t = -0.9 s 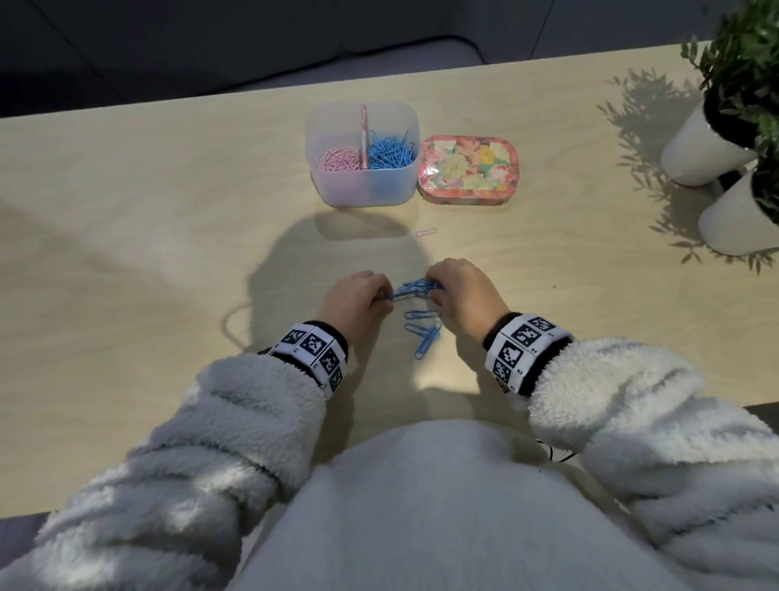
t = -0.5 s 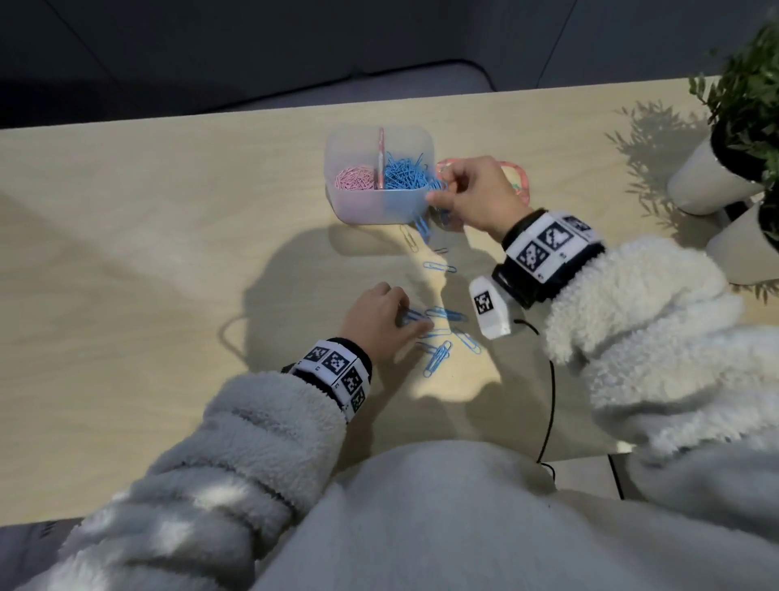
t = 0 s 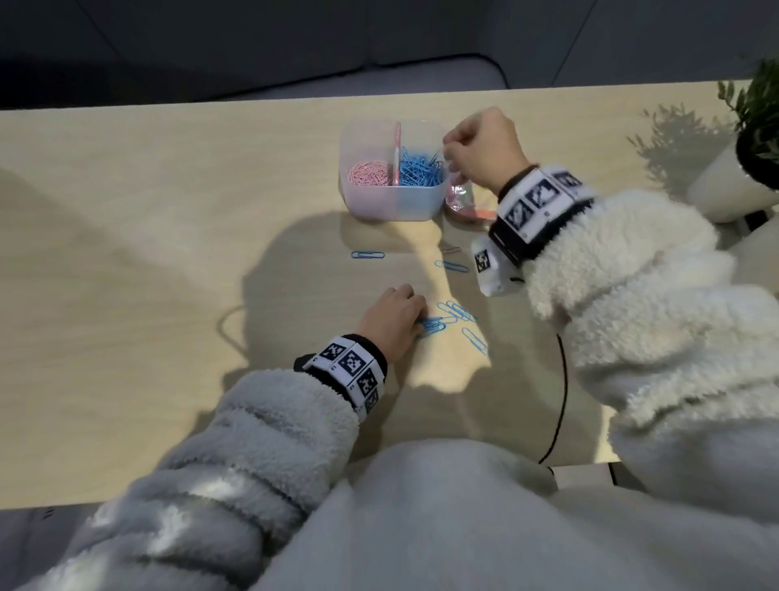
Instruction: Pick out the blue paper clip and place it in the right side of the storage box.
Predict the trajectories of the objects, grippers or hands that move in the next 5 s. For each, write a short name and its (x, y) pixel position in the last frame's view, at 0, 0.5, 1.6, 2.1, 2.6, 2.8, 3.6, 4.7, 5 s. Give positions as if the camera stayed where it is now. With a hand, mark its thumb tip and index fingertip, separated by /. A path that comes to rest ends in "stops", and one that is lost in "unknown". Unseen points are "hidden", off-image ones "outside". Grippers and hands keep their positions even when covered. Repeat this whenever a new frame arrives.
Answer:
pink paper clip: (450, 250) (450, 250) (450, 250) (450, 250) (450, 250) (450, 250) hidden (460, 275) (477, 274)
bunch of blue paper clips: (432, 325) (436, 326) (368, 248) (389, 291) (405, 326) (407, 317) (450, 339) (415, 264) (421, 136)
small bunch of blue paper clips: (455, 311) (450, 311) (485, 341) (469, 284) (480, 261) (472, 268) hidden hidden hidden
blue paper clip: (475, 340) (475, 340) (475, 340) (475, 340) (475, 340) (475, 340) (478, 375) hidden hidden
left hand: (420, 322)/(421, 313) (420, 322)/(424, 317) (377, 256)/(360, 253) (393, 300)/(396, 306) (415, 337)/(397, 329) (416, 330)/(400, 315) (452, 342)/(439, 337) (423, 266)/(406, 271) (426, 146)/(405, 150)
right hand: (449, 149)/(443, 160) (456, 323)/(458, 313) (476, 355)/(492, 348) (478, 288)/(466, 285) (449, 266)/(462, 266) (454, 281)/(459, 282) (469, 160)/(456, 165) (464, 276)/(472, 280) (482, 281)/(473, 274)

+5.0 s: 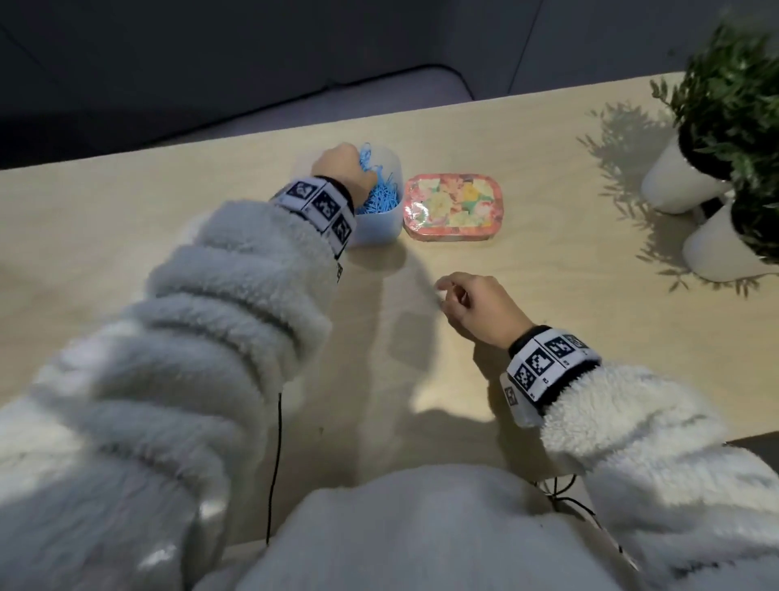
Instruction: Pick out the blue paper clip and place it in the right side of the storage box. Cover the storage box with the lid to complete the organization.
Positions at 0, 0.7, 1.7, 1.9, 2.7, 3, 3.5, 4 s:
floral pink lid: (453, 205) (453, 205) (457, 193) (487, 119) (357, 199) (361, 203) stops
translucent divided storage box: (365, 199) (365, 199) (345, 204) (349, 216) (361, 242) (364, 249) stops
left hand: (374, 174)/(355, 178) (308, 197)/(310, 200) (300, 196)/(316, 203) (305, 207)/(326, 217) (305, 193)/(323, 198) (302, 185)/(312, 186) (308, 197)/(314, 188) (304, 186)/(296, 184)
right hand: (448, 300)/(439, 292) (332, 187)/(326, 189) (489, 187)/(515, 172) (516, 142)/(552, 106) (388, 169)/(397, 155) (391, 174)/(397, 158) (398, 174)/(393, 164) (410, 158)/(399, 162)

